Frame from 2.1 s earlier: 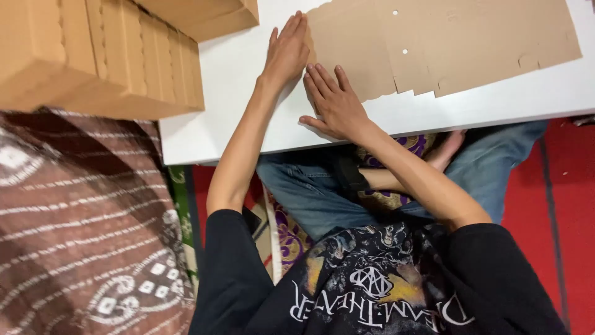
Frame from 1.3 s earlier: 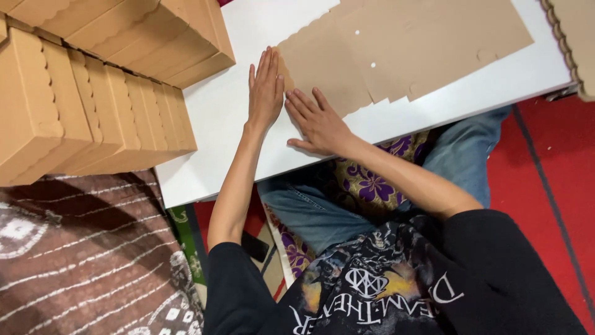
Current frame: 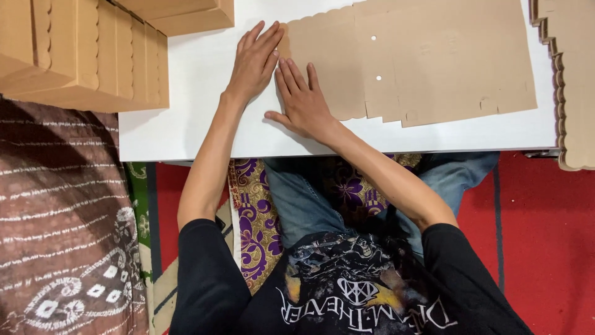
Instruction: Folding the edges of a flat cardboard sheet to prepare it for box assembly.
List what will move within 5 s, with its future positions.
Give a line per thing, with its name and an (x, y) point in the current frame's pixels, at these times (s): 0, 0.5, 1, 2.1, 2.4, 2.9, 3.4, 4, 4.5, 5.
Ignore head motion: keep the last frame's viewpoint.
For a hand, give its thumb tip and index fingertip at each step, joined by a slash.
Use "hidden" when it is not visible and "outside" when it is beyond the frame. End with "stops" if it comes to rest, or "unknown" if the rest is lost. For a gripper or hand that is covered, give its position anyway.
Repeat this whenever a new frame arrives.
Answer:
flat die-cut cardboard sheet: (409, 61) (407, 54) (406, 59) (407, 62) (411, 62) (409, 64) (405, 64) (397, 59) (393, 57) (388, 59)
right hand: (263, 114)/(276, 67) (262, 97)/(274, 50) (271, 138)/(279, 92) (274, 144)/(279, 97) (275, 141)/(281, 97) (264, 92)/(277, 46) (270, 119)/(280, 74) (269, 118)/(278, 72) (271, 115)/(278, 72) (275, 144)/(277, 96)

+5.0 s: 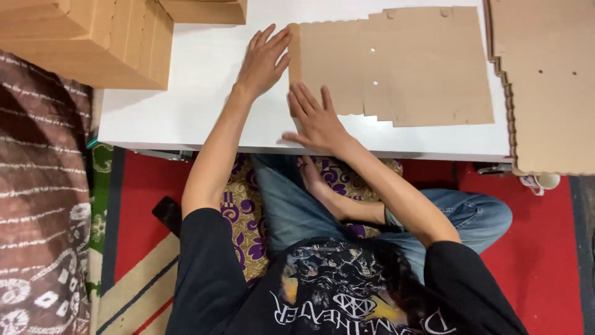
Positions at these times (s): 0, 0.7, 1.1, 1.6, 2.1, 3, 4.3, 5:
flat die-cut cardboard sheet: (390, 68) (384, 63) (396, 52) (400, 70) (401, 69) (402, 69) (400, 64) (399, 64)
left hand: (289, 53)/(291, 34) (290, 53)/(291, 29) (290, 59)/(291, 36) (290, 52)/(295, 31) (289, 51)/(293, 33) (287, 51)/(295, 31) (284, 46)/(292, 29) (291, 76)/(295, 62)
right hand: (282, 135)/(288, 90) (282, 88)/(289, 53) (281, 94)/(291, 58) (280, 99)/(291, 59) (276, 105)/(288, 67) (284, 109)/(293, 69) (276, 82)/(287, 42) (279, 144)/(286, 104)

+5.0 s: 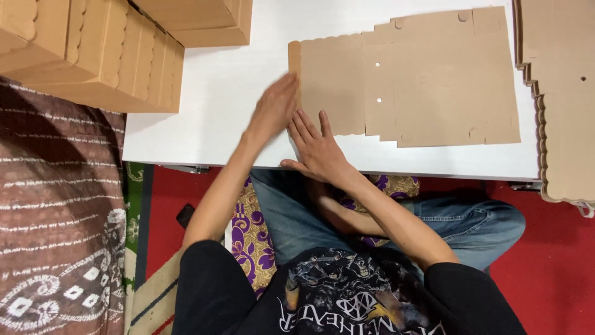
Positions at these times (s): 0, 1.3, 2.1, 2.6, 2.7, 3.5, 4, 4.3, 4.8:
left hand: (294, 96)/(298, 80) (304, 126)/(301, 105) (293, 78)/(298, 58) (301, 111)/(301, 93) (297, 96)/(300, 81) (293, 59)/(303, 48) (292, 64)/(302, 48) (296, 62)/(303, 47) (288, 122)/(303, 108)
right hand: (279, 164)/(288, 124) (286, 163)/(282, 129) (281, 163)/(288, 119) (281, 163)/(289, 125) (281, 162)/(289, 123) (284, 116)/(290, 80) (285, 134)/(289, 89) (294, 174)/(289, 127) (292, 171)/(288, 128)

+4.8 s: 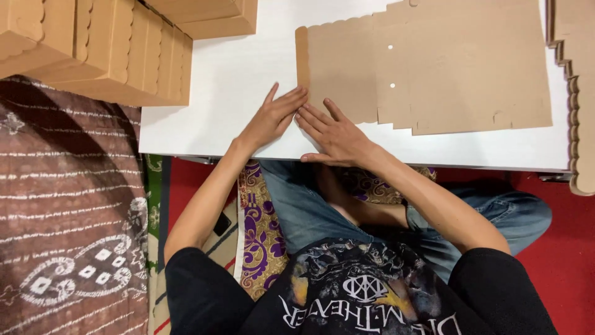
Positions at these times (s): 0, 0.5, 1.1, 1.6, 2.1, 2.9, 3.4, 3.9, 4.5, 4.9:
left hand: (295, 111)/(310, 96) (299, 54)/(313, 39) (294, 45)/(307, 29) (292, 43)/(306, 29) (298, 76)/(312, 55) (287, 54)/(308, 38) (288, 47)/(305, 32) (287, 51)/(306, 33) (290, 110)/(311, 99) (289, 68)/(307, 55)
right hand: (300, 162)/(295, 118) (301, 164)/(296, 115) (298, 100)/(294, 59) (300, 124)/(290, 77) (309, 160)/(293, 118) (309, 162)/(291, 119) (298, 97)/(289, 52) (303, 150)/(288, 103) (309, 161)/(296, 119) (311, 162)/(294, 119)

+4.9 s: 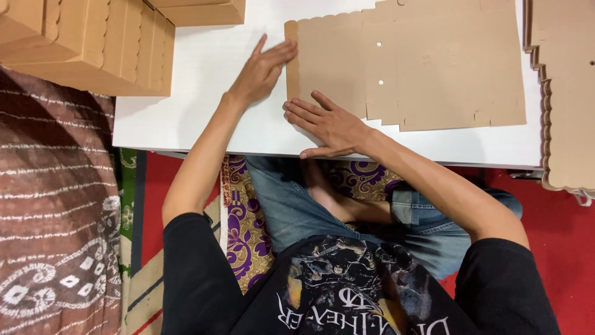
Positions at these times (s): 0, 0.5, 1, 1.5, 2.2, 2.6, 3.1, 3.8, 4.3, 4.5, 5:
left hand: (278, 61)/(297, 49) (274, 46)/(291, 22) (273, 44)/(290, 23) (282, 69)/(297, 50) (277, 52)/(295, 38) (276, 51)/(290, 18) (276, 47)/(289, 15) (284, 83)/(298, 63) (282, 76)/(299, 59) (281, 50)/(297, 33) (282, 40)/(297, 22)
right hand: (301, 158)/(284, 113) (283, 110)/(276, 68) (282, 123)/(276, 71) (291, 159)/(281, 113) (290, 160)/(281, 113) (287, 138)/(280, 93) (272, 101)/(278, 51) (282, 153)/(282, 107) (281, 153)/(282, 105) (281, 154)/(283, 106) (269, 82)/(283, 40)

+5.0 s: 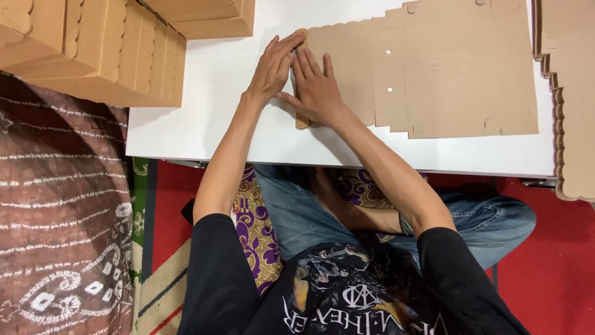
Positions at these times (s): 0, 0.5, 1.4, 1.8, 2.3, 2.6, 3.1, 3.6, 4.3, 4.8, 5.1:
left hand: (289, 53)/(304, 36) (291, 55)/(307, 40) (308, 93)/(307, 71) (304, 43)/(298, 59) (304, 35)/(298, 53) (305, 40)/(301, 59) (310, 116)/(311, 99) (305, 60)/(307, 60) (304, 38)/(298, 56) (305, 44)/(303, 59) (308, 108)/(308, 86)
right hand: (277, 94)/(291, 53) (280, 146)/(294, 98) (283, 161)/(294, 120) (283, 156)/(295, 112) (270, 90)/(289, 55) (276, 142)/(296, 98) (281, 159)/(292, 118) (281, 156)/(296, 113) (270, 92)/(290, 54) (281, 163)/(295, 117) (280, 162)/(294, 121)

